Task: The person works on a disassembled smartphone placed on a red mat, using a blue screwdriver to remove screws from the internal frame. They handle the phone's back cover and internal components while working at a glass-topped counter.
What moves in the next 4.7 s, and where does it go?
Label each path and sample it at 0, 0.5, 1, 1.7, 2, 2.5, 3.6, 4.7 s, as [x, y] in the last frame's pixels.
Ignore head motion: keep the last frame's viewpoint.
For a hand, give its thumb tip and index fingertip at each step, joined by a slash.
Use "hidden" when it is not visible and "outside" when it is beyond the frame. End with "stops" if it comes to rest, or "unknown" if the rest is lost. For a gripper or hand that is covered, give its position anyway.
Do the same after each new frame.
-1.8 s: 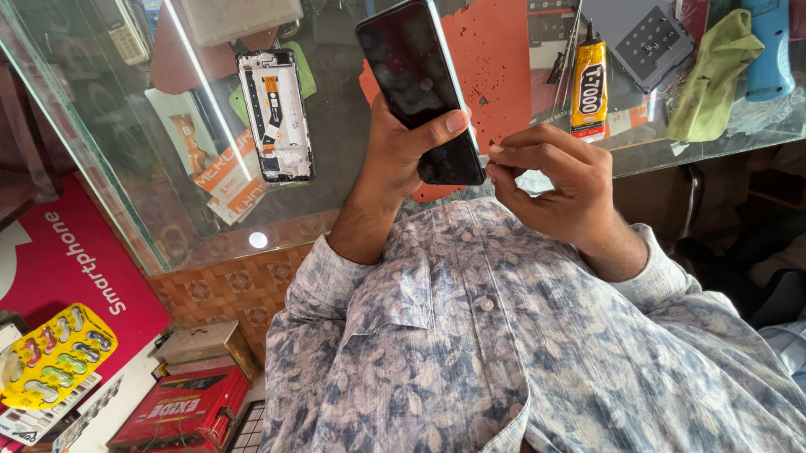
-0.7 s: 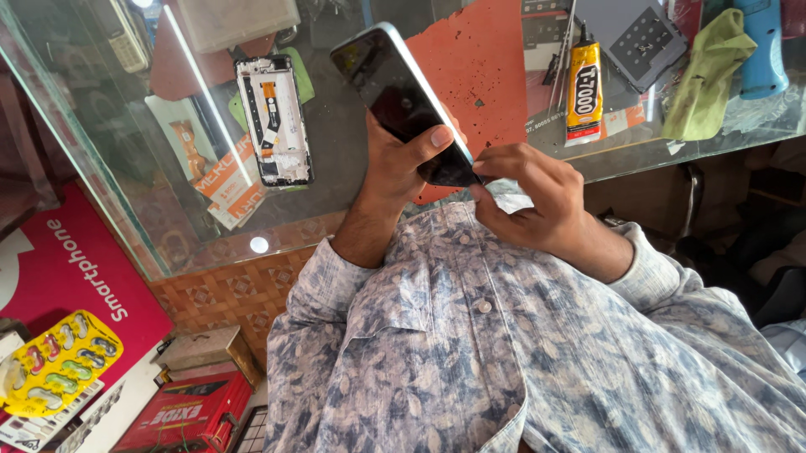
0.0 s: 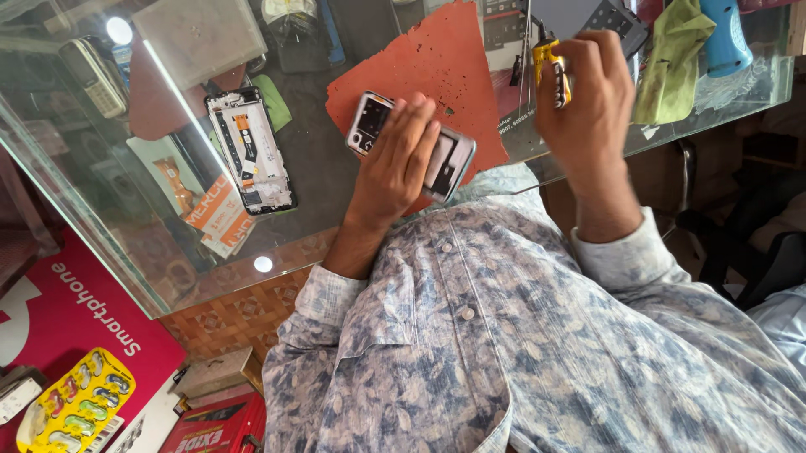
smartphone with exposed battery: [411, 146] [410, 120] [408, 119] [405, 118] [401, 121] [383, 119] [287, 86] [239, 103]
green cloth: [673, 63] [673, 63] [673, 63] [673, 63] [673, 63] [640, 54] outside [468, 11]
left hand: [438, 140]/[435, 118] [459, 136]/[432, 75] [480, 153]/[423, 70] [471, 144]/[420, 66] [471, 146]/[417, 70] [453, 144]/[399, 73] [375, 117]/[299, 34] [301, 144]/[213, 52]
right hand: [552, 66]/[556, 58] [497, 73]/[518, 81] [495, 79]/[510, 82] [501, 79]/[521, 79] [685, 72]/[681, 67] [611, 90]/[647, 60] outside unknown

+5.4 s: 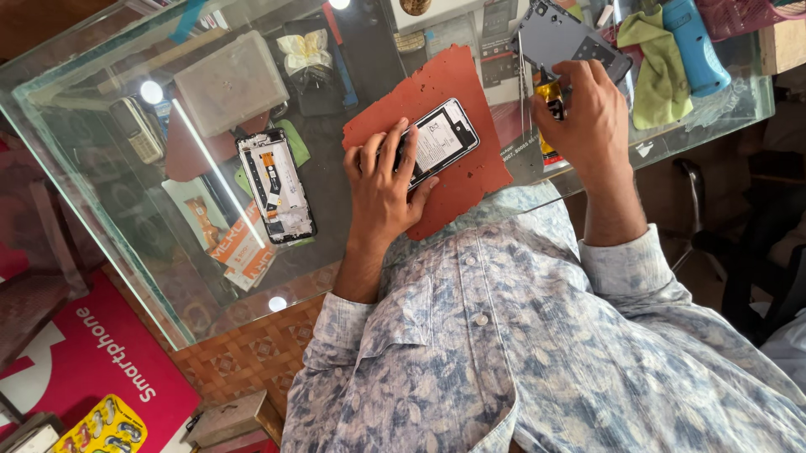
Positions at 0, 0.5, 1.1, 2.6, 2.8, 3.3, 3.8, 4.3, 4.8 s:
grey phone back cover: [567, 44] [556, 48] [539, 62] [541, 72] stops
yellow T-7000 glue tube: [550, 108] [520, 107] [524, 124] stops
left hand: [437, 178]/[412, 130] [442, 170]/[406, 121] [439, 172]/[400, 122] [462, 186]/[453, 172] [453, 183]/[451, 172] [407, 179]/[406, 173] [400, 163]/[395, 159] [405, 164]/[398, 161] [411, 167]/[403, 164]
right hand: [534, 97]/[555, 68] [509, 108]/[529, 77] [573, 86]/[587, 58] [466, 177]/[471, 177] [460, 179]/[470, 180] [658, 42]/[654, 47] [621, 79]/[630, 87] [630, 394]/[608, 372] [662, 406]/[611, 390]

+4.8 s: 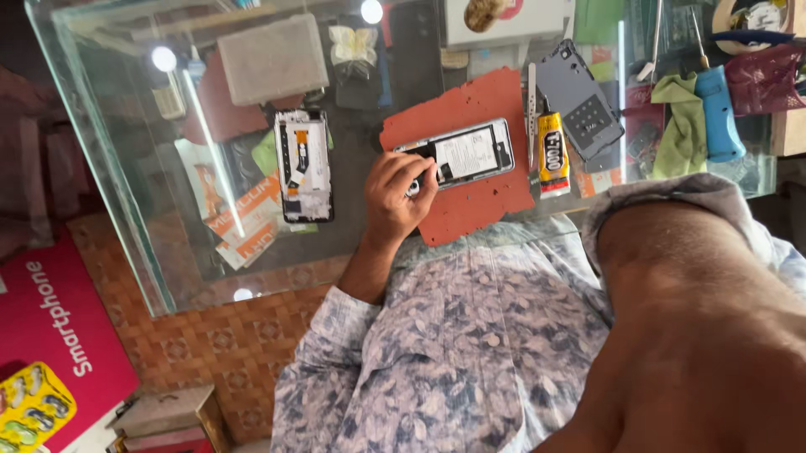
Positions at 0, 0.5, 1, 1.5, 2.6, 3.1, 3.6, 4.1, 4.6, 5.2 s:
smartphone with exposed battery: [453, 157] [453, 157] [453, 157] [453, 157] [453, 157] [487, 167] [492, 177] stops
blue screwdriver: hidden hidden hidden hidden outside [533, 208] [551, 228] [549, 223] [544, 226] [522, 235]
left hand: [435, 168]/[428, 162] [438, 167]/[432, 162] [437, 172]/[433, 167] [426, 176]/[427, 169] [424, 188]/[420, 181] [439, 199]/[436, 191] [476, 234]/[467, 234] [453, 221]/[452, 222] [473, 223]/[463, 223] [481, 229]/[470, 231]
right hand: outside outside/[744, 450] outside outside outside [516, 216]/[521, 209] [534, 233]/[600, 225] [529, 226]/[602, 220] [526, 230]/[592, 224] [507, 242]/[560, 235]

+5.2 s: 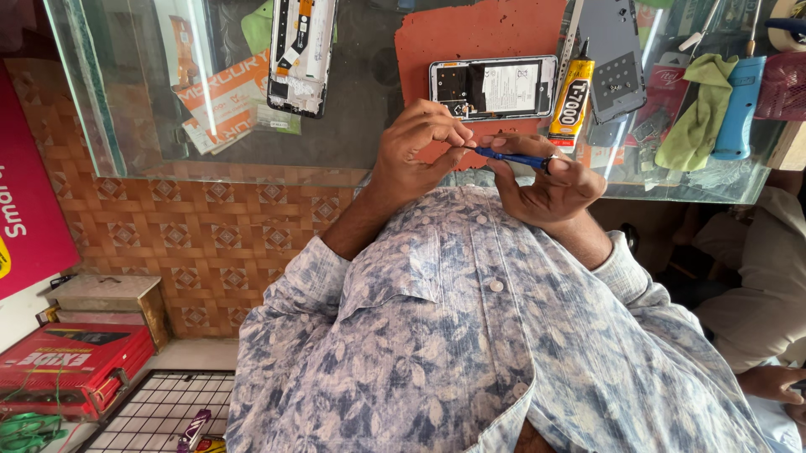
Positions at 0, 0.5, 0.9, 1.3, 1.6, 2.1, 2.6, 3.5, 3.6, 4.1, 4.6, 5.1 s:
smartphone with exposed battery: [492, 88] [492, 88] [492, 88] [492, 88] [492, 88] [492, 88] [492, 88] [492, 88] [492, 88] [504, 91] stops
blue screwdriver: [510, 157] [493, 144] [501, 104] [497, 95] [501, 90] [501, 73] [501, 46] [498, 86] [498, 88] [490, 94] stops
left hand: [470, 148]/[458, 146] [465, 128]/[457, 122] [482, 104]/[471, 97] [452, 103]/[473, 91] [448, 117]/[474, 99] [448, 102]/[470, 83] [446, 76]/[476, 57] [446, 117]/[473, 101] [446, 118]/[471, 104] [474, 125]/[468, 68] [490, 130]/[462, 53] [489, 126]/[460, 54]
right hand: [493, 166]/[550, 161] [480, 141]/[501, 146] [491, 110]/[521, 102] [495, 101]/[519, 88] [499, 100]/[524, 83] [498, 84]/[527, 66] [498, 59]/[529, 40] [496, 97]/[522, 76] [497, 99]/[523, 78] [484, 105]/[515, 86] [470, 104]/[509, 86] [473, 102]/[505, 90]

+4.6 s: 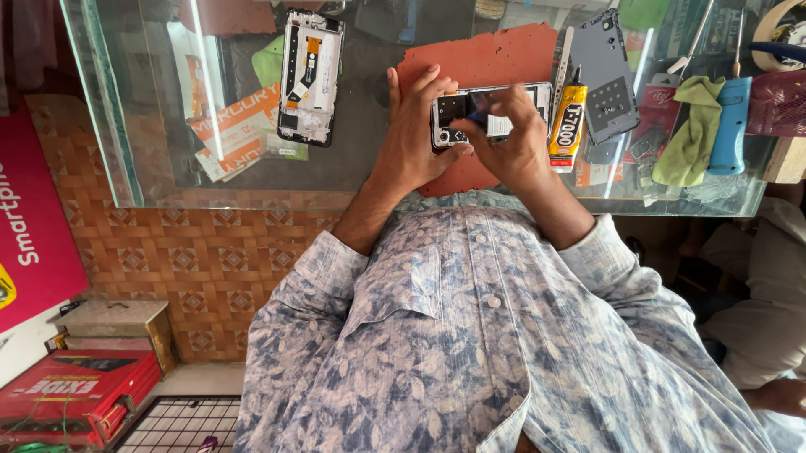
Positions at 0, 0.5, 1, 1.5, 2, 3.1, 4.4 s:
blue screwdriver: [479, 116] [474, 119] [482, 111] [647, 103] [621, 89] [504, 158] [464, 141]
left hand: [479, 150]/[448, 79] [478, 146]/[446, 79] [470, 150]/[446, 87] [466, 150]/[452, 90] [465, 143]/[445, 101] [453, 171]/[450, 162] [440, 148]/[444, 141]
right hand: [458, 126]/[493, 107] [461, 124]/[489, 111] [483, 118]/[509, 100] [639, 102]/[640, 102] [618, 88]/[627, 90] [496, 161]/[538, 144] [468, 146]/[476, 134]

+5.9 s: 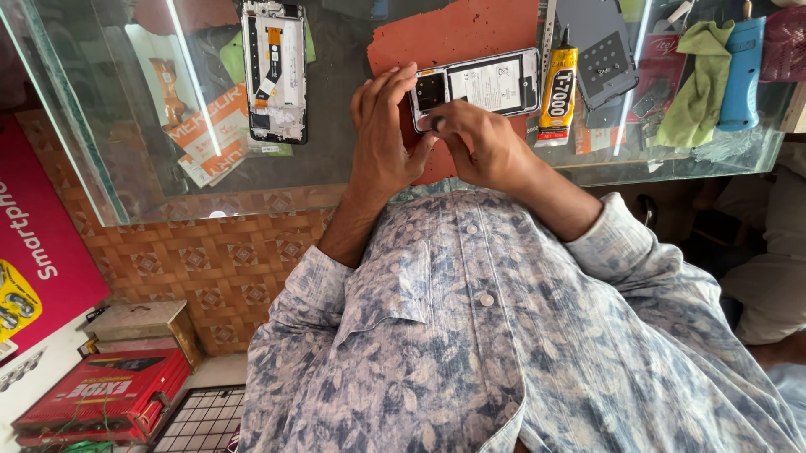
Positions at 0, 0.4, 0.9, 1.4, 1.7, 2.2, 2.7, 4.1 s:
blue screwdriver: [436, 123] [434, 134] [695, 47] [679, 60] [681, 59] [617, 83] [512, 120] [433, 99]
left hand: [442, 129]/[410, 77] [433, 124]/[411, 79] [442, 124]/[409, 73] [375, 105]/[361, 75] [381, 108]/[368, 81] [455, 143]/[448, 118] [463, 148]/[455, 136] [405, 127]/[424, 99]
right hand: [433, 137]/[450, 124] [436, 137]/[440, 138] [666, 48]/[739, 51] [661, 56]/[735, 53] [661, 56]/[732, 60] [595, 82]/[675, 70] [502, 128]/[559, 97] [440, 103]/[446, 86]

